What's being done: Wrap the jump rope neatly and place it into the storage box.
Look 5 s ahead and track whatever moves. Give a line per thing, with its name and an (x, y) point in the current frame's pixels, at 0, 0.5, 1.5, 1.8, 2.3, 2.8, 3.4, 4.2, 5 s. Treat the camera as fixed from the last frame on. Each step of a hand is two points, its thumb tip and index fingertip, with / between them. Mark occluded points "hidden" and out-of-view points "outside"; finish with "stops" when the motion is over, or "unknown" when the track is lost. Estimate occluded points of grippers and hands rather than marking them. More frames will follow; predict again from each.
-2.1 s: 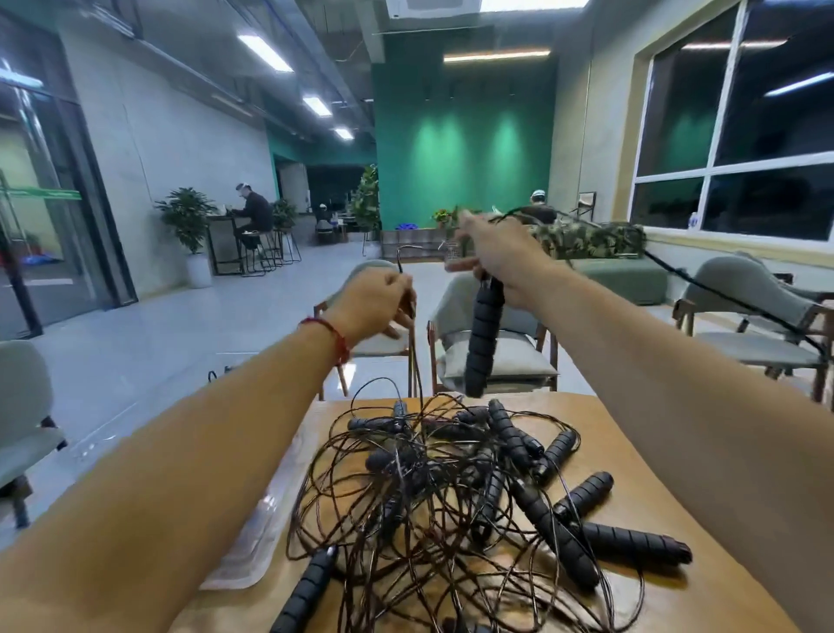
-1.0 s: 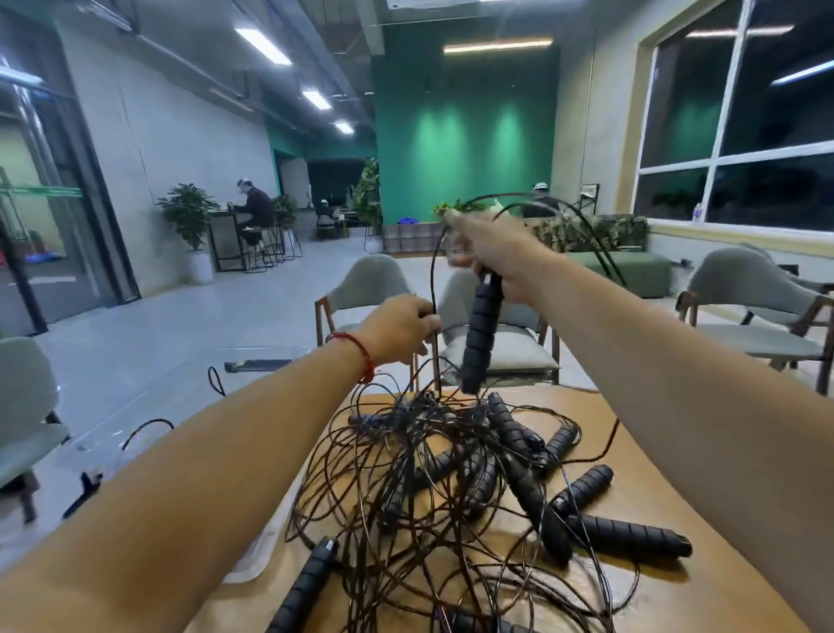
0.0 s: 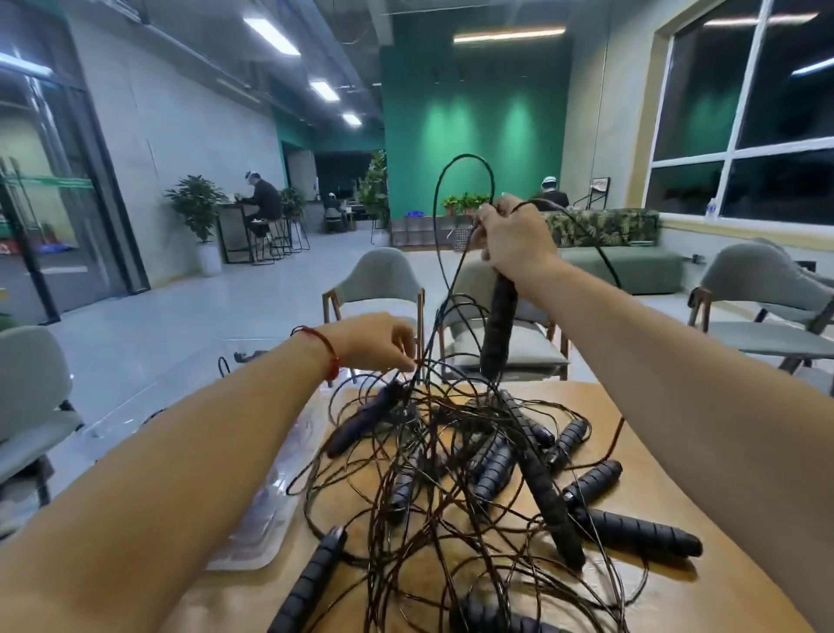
black jump rope with foam handles: (498, 317) (488, 312) (492, 339) (493, 309) (483, 317) (493, 320) (534, 351) (504, 350) (541, 330)
left hand: (417, 363)/(412, 359) (436, 270)/(441, 276) (431, 295)/(438, 310) (401, 347)/(401, 363) (430, 346)/(442, 331) (451, 369)/(452, 374) (418, 282)/(419, 293) (399, 217)/(414, 225) (366, 234)/(380, 250)
right hand: (484, 212)/(477, 224) (446, 207)/(445, 208) (433, 247)/(435, 257) (471, 194)/(471, 215) (452, 201)/(452, 213) (470, 206)/(467, 220) (459, 268)/(490, 270) (432, 276)/(436, 284) (485, 265)/(476, 264)

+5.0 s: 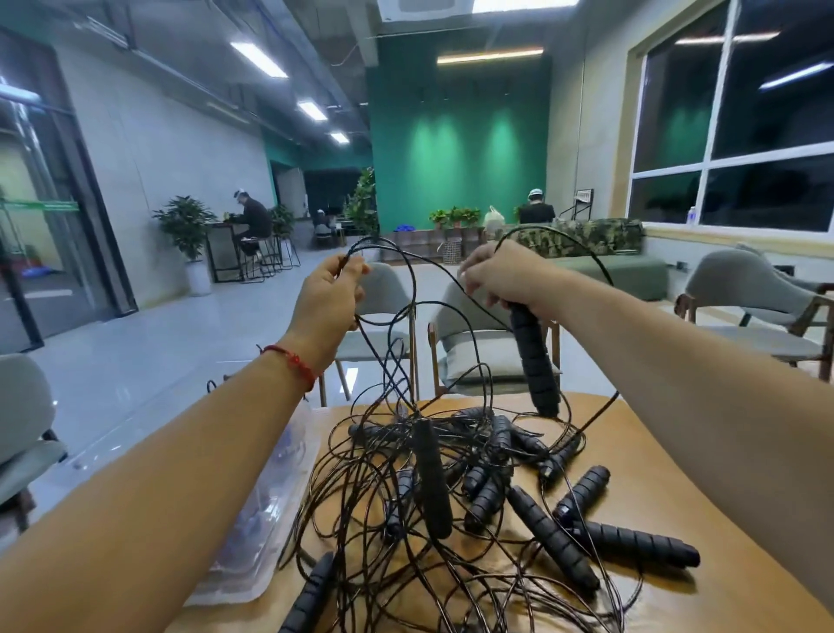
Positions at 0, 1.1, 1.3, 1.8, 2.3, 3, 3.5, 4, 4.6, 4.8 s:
black jump rope with foam handles: (530, 345) (486, 239) (525, 292) (494, 341) (497, 256) (536, 241) (529, 243) (523, 245) (547, 307) (531, 347)
left hand: (354, 255)/(369, 271) (424, 305)/(428, 316) (402, 227)/(404, 243) (401, 154)/(389, 181) (438, 220)/(440, 246) (447, 393)/(431, 417) (333, 436)/(328, 440) (392, 355)/(403, 350) (428, 356)/(444, 369) (408, 343)/(426, 352)
right hand: (473, 281)/(464, 281) (478, 83)/(453, 93) (436, 208)/(445, 222) (396, 256)/(409, 274) (430, 138)/(426, 156) (460, 141)/(462, 151) unknown

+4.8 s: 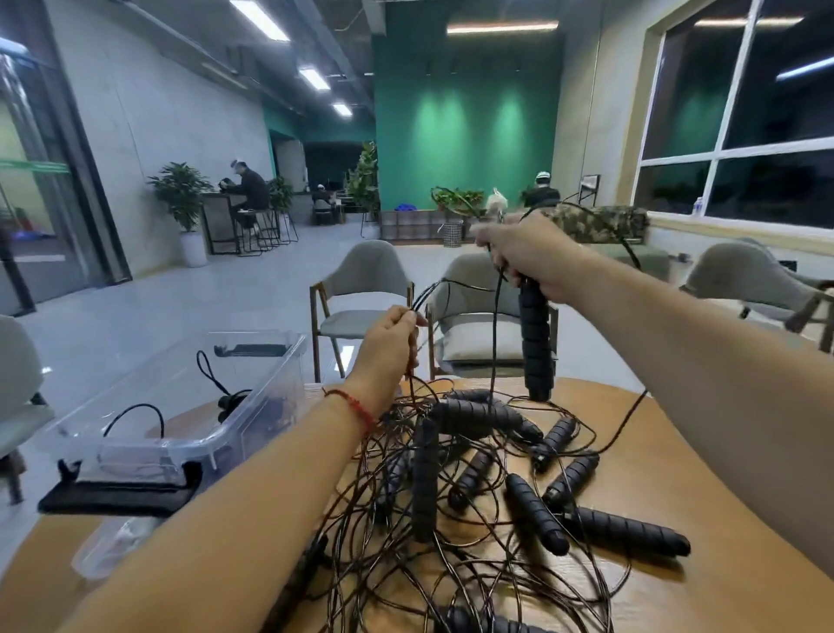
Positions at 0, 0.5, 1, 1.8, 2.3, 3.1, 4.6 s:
black jump rope with foam handles: (534, 329) (476, 368) (471, 367) (458, 389) (444, 394) (461, 374) (483, 383)
left hand: (406, 320)/(425, 329) (414, 298)/(417, 308) (405, 301)/(393, 334) (377, 314)/(393, 304) (385, 314)/(400, 298) (408, 334)/(415, 340) (445, 406)/(442, 392)
right hand: (473, 229)/(480, 247) (475, 284)/(456, 287) (494, 319)/(480, 319) (422, 338)/(414, 344) (397, 357)/(394, 352) (435, 312)/(435, 317) (450, 323)/(449, 325)

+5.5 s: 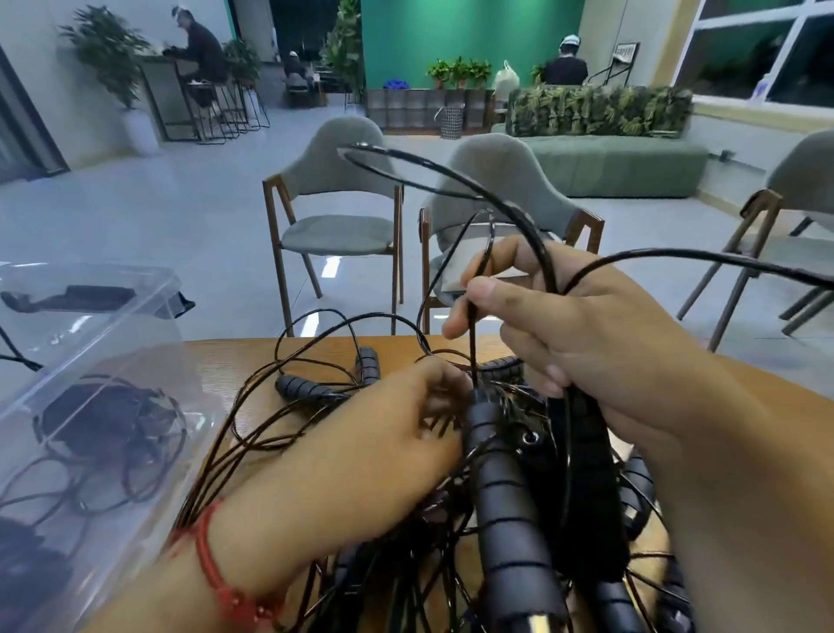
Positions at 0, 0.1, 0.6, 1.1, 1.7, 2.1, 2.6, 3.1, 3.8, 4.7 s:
black jump rope with foam handles: (584, 450) (585, 452) (575, 441) (586, 400) (575, 424) (606, 426) (644, 404) (631, 86) (586, 335) (597, 361)
left hand: (472, 436)/(489, 401) (487, 448)/(500, 394) (486, 417)/(500, 395) (428, 301)/(441, 319) (461, 423)/(477, 435) (408, 313)/(419, 341) (323, 264)/(332, 291) (392, 317)/(374, 256) outside outside
right hand: (485, 286)/(483, 287) (478, 291)/(475, 295) (498, 264)/(493, 270) (531, 234)/(528, 239) (581, 190)/(575, 195) (577, 209)/(536, 236) (668, 123)/(632, 189) unknown

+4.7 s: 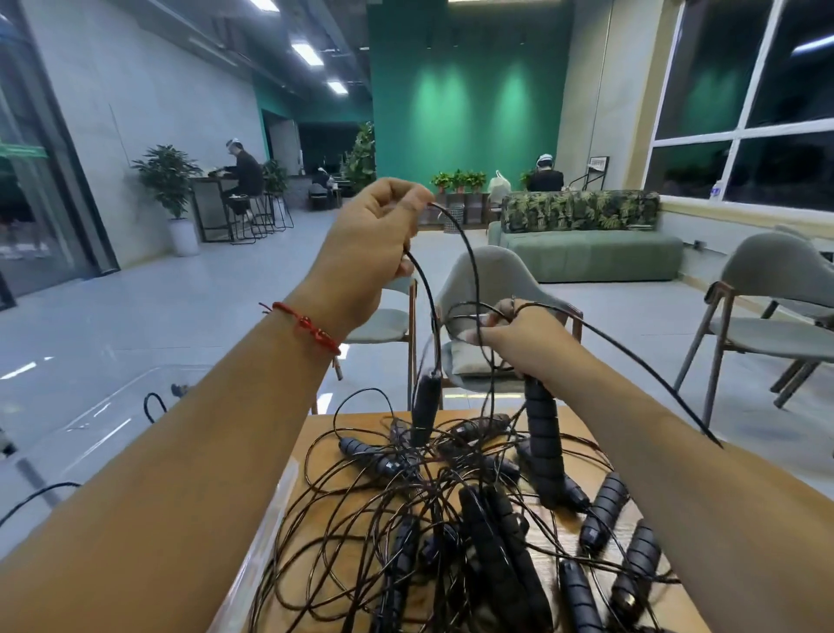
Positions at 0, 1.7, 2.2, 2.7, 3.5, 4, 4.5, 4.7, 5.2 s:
black jump rope with foam handles: (540, 418) hidden hidden (494, 283) (435, 346) (400, 373) (429, 393) (422, 395) (404, 415)

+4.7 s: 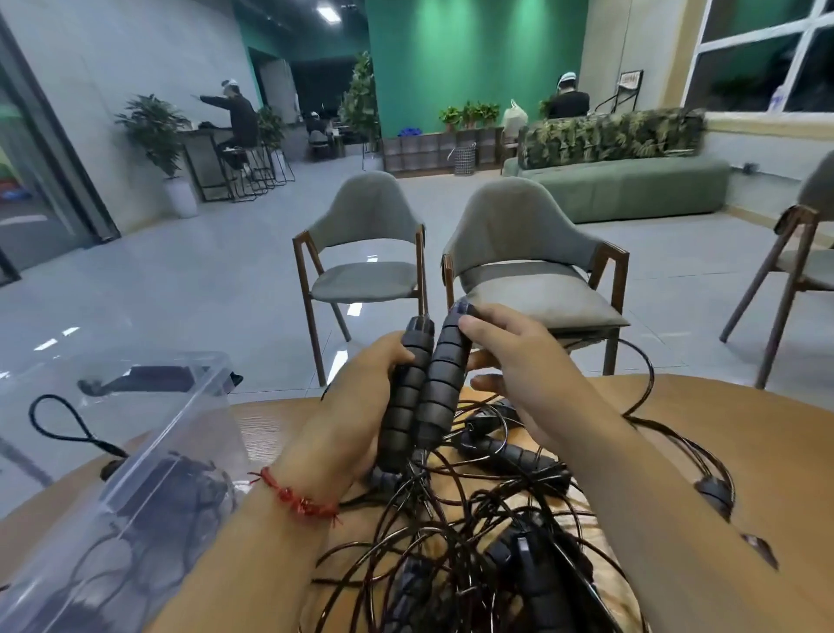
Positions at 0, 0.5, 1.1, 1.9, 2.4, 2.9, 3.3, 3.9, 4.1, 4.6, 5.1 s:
black jump rope with foam handles: (426, 385) (395, 429) (371, 438) (423, 364) (442, 372) (468, 376) (462, 360) (439, 354) (463, 370) (420, 321) (353, 314)
left hand: (414, 350)/(441, 340) (373, 405)/(384, 364) (354, 411)/(387, 368) (403, 330)/(405, 280) (442, 364)/(442, 301) (467, 379)/(465, 300) (471, 411)/(451, 299) (442, 408)/(437, 309) (454, 433)/(465, 347) (461, 368)/(466, 343) (400, 339)/(394, 328)
right hand: (467, 318)/(451, 317) (429, 329)/(412, 323) (422, 348)/(404, 329) (450, 292)/(440, 274) (475, 333)/(484, 307) (485, 331)/(500, 305) (469, 338)/(494, 316) (482, 318)/(511, 316) (512, 309)/(483, 293) (484, 322)/(463, 351) (414, 398)/(434, 437)

